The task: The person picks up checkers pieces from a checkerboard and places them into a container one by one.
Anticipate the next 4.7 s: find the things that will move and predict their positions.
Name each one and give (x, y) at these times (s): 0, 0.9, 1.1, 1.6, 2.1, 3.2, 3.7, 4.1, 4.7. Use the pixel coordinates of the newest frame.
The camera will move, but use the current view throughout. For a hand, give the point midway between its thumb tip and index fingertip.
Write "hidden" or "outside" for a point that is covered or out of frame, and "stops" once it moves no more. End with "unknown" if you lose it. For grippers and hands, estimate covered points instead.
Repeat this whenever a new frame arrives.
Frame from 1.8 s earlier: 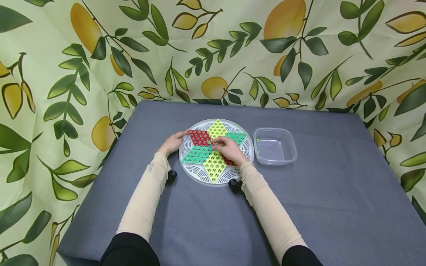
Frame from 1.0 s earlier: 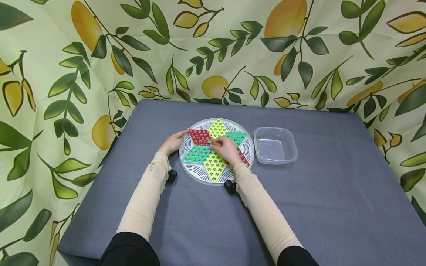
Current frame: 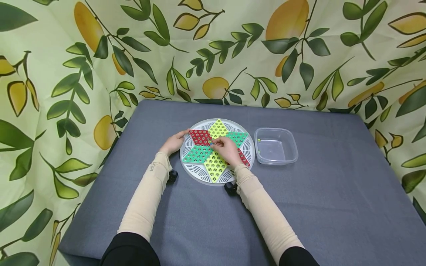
blue marble: (212, 146) (217, 141) (222, 140) (235, 137) (250, 136) (262, 138) (260, 143) stops
right hand: (213, 145) (220, 141) (224, 140) (237, 137) (253, 136) (264, 137) (265, 139) (266, 139) (265, 134)

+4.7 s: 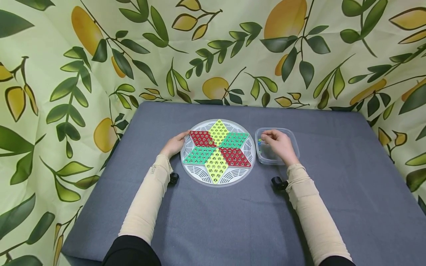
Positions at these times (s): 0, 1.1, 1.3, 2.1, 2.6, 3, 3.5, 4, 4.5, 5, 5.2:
green marble: (211, 143) (211, 143) (211, 143) (210, 141) (211, 141) (211, 141) (212, 141) (215, 140) (224, 137) (241, 134) (250, 133)
right hand: (265, 134) (220, 136) (216, 138) (210, 141) (211, 143) (212, 143) (213, 142) (216, 141) (226, 138) (244, 135) (252, 134)

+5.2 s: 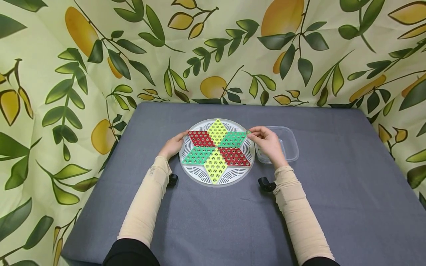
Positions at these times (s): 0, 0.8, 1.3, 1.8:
green marble: (248, 132) (261, 136) (262, 139) (260, 145)
right hand: (251, 134) (265, 136) (265, 140) (267, 139)

